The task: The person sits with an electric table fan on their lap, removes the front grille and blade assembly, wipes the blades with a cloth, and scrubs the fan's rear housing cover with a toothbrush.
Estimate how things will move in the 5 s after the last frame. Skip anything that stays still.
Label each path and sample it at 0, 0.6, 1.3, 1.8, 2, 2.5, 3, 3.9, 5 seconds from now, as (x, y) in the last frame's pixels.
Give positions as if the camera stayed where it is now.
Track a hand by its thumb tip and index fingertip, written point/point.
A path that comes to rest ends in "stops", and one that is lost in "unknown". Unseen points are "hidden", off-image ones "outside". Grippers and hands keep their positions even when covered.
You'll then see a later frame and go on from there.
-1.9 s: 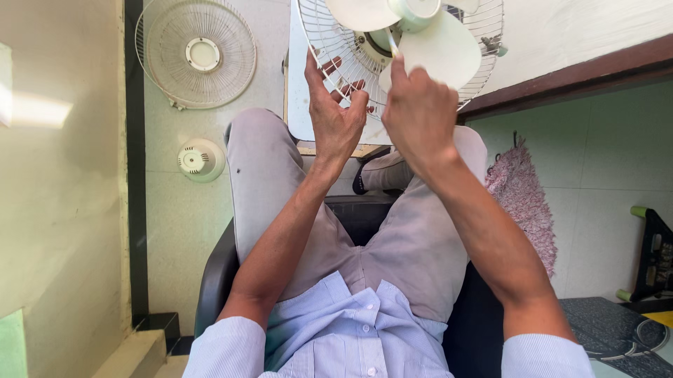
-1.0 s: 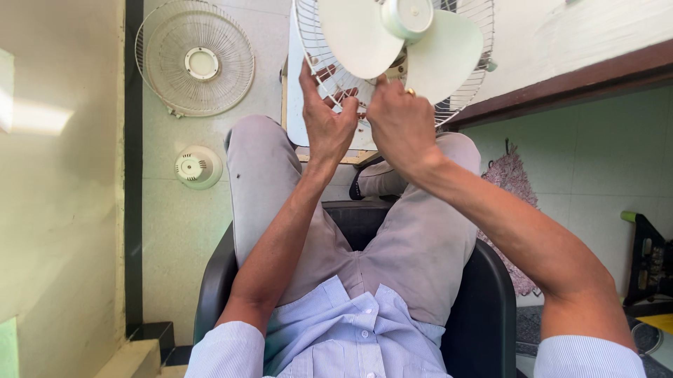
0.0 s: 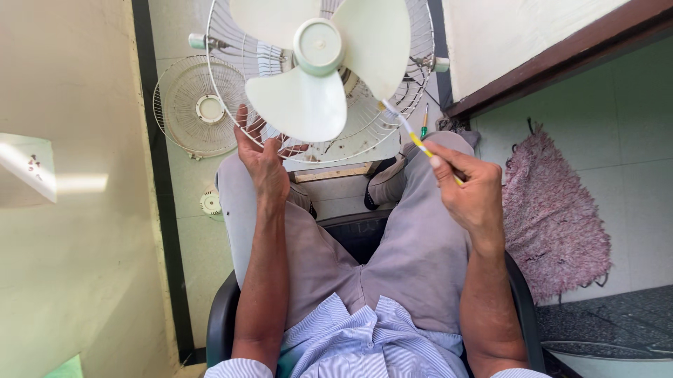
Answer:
table fan with pale green blades: (319, 50) (289, 66) (270, 77) (250, 84) (246, 91) (240, 110) (296, 85) (334, 61) (333, 63)
yellow and white toothbrush: (419, 142) (562, 45) (489, 214) (472, 229) (479, 240) (479, 240) (479, 240) hidden hidden
grey cloth: (466, 138) (466, 138) (466, 138) (466, 138) (466, 138) (464, 135) (534, 143) (328, 118) (324, 138)
left hand: (277, 141)/(244, 104) (287, 146)/(257, 125) (294, 156)/(285, 150) (282, 158)/(274, 161) (282, 163)/(279, 167) (282, 171)/(282, 176) (304, 166)/(304, 190) (277, 120)/(290, 111) (300, 126)/(307, 118)
right hand: (431, 158)/(429, 140) (571, 36)/(542, 39) (496, 216)/(502, 224) (471, 236)/(482, 232) (450, 176)/(471, 174) (449, 163)/(449, 163) (551, 158)/(541, 128) (336, 143)/(332, 108) (339, 163)/(308, 142)

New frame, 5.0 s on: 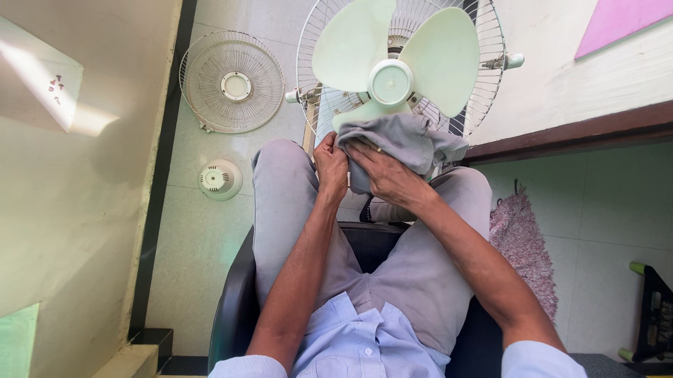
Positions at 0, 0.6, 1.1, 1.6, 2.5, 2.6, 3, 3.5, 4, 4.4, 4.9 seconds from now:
table fan with pale green blades: (390, 82) (389, 78) (389, 82) (385, 80) (383, 79) (381, 78) (383, 80) (384, 83) (380, 82) stops
grey cloth: (402, 145) (410, 135) (399, 144) (422, 132) (417, 181) (451, 186) (402, 131) (399, 142) (453, 137) (431, 68) (428, 68)
left hand: (341, 129)/(350, 123) (348, 130)/(358, 134) (350, 140)/(356, 130) (347, 135)/(356, 130) (344, 132)/(354, 131) (343, 132)/(353, 130) (345, 133)/(352, 132) (351, 139)/(356, 139) (345, 139)/(352, 135) stops
right hand: (369, 173)/(348, 145) (361, 148)/(358, 115) (377, 171)/(352, 150) (406, 155)/(395, 125) (440, 173)/(429, 165) (505, 156)/(495, 149) (358, 155)/(354, 130) (379, 170)/(357, 157) (494, 120)/(493, 105) (410, 44)/(415, 3) (413, 100)/(429, 56)

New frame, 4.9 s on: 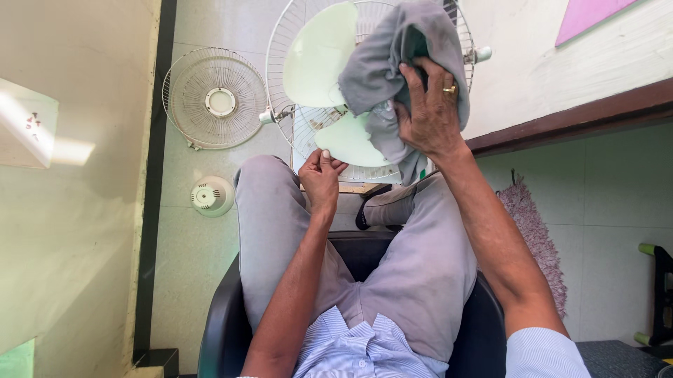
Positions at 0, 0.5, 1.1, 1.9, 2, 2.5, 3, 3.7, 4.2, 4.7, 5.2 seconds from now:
table fan with pale green blades: (357, 89) (344, 85) (348, 81) stops
grey cloth: (400, 73) (390, 77) (380, 91) (422, 81) (409, 71) (404, 122) (426, 112) (390, 120) (401, 155) (405, 115) (406, 127)
left hand: (325, 149)/(333, 144) (317, 146)/(325, 143) (319, 139)/(331, 136) stops
right hand: (392, 104)/(401, 61) (375, 104)/(385, 59) (398, 100)/(390, 64) (446, 90)/(458, 46) (415, 77)/(422, 39) (396, 152)/(387, 132) (458, 107)/(466, 83) (385, 148)/(381, 116) (425, 131)/(413, 99) (388, 128)/(386, 89) (386, 140)/(376, 110)

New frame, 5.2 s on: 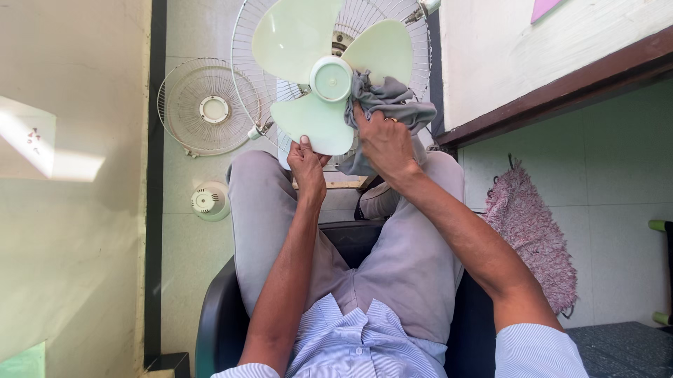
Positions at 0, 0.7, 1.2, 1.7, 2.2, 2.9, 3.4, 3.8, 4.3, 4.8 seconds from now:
table fan with pale green blades: (331, 79) (336, 77) (338, 73) (350, 74) (347, 70) (348, 71) (346, 73) (348, 77) (343, 81) (344, 73)
grey cloth: (387, 113) (385, 113) (347, 95) (368, 104) (358, 98) (372, 90) (372, 93) (381, 105) (376, 131) (356, 166)
left hand: (301, 133)/(313, 130) (306, 133)/(317, 129) (312, 132)/(323, 135) (318, 132)/(331, 131) (325, 133)/(337, 145) (283, 18)/(267, 0) (293, 21)/outside (275, 52)/(274, 49) (264, 69)/(266, 66) (297, 124)/(300, 122)
right hand: (369, 129)/(356, 100) (376, 126)/(361, 106) (339, 113)/(322, 85) (389, 106)/(373, 88) (343, 117)/(345, 100) (357, 122)/(359, 105) (357, 124)/(361, 115) (356, 135)/(364, 126) (343, 163)/(353, 152) (372, 157)/(370, 161)

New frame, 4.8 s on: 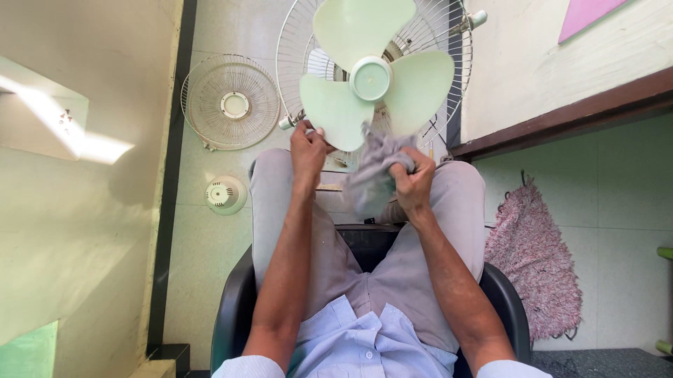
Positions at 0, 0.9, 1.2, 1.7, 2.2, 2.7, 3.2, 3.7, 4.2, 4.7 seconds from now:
grey cloth: (376, 170) (356, 134) (357, 134) (372, 123) (364, 137) (385, 132) (377, 147) (386, 148) (372, 149) (382, 144)
left hand: (321, 125)/(323, 123) (335, 134)/(336, 125) (347, 136)/(340, 124) (347, 140)/(340, 125) (349, 146)/(340, 128) (345, 136)/(339, 125) (338, 131)/(335, 122) stops
right hand: (393, 162)/(390, 166) (347, 150)/(343, 127) (352, 146)/(346, 124) (350, 119)/(346, 93) (349, 156)/(341, 139) (361, 133)/(354, 111) (362, 148)/(358, 134) (372, 128)/(381, 104) (375, 135)/(368, 104) (394, 138)/(397, 102)

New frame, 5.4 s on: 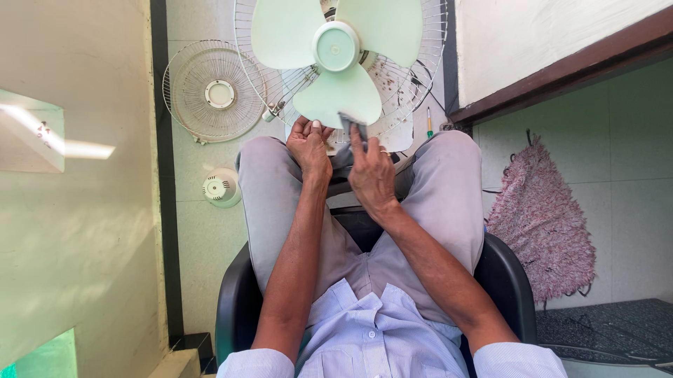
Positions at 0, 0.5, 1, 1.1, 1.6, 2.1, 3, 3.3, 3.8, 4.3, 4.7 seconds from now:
table fan with pale green blades: (336, 48) (344, 50) (336, 48) (334, 49) (340, 50) (331, 51) (322, 50) (325, 57) (329, 52) (333, 51) (334, 43)
grey cloth: (349, 142) (343, 146) (370, 136) (368, 106) (352, 98) (332, 118) (377, 66) (342, 39) (344, 70) (344, 111) (335, 53)
right hand: (362, 154)/(354, 118) (346, 168)/(337, 130) (385, 130)/(395, 105) (371, 107)/(385, 77) (353, 107)/(355, 65) (327, 136)/(323, 110) (373, 12)/outside (341, 57)/(325, 24) (346, 99)/(336, 74) (357, 114)/(335, 102) (311, 63)/(298, 38)

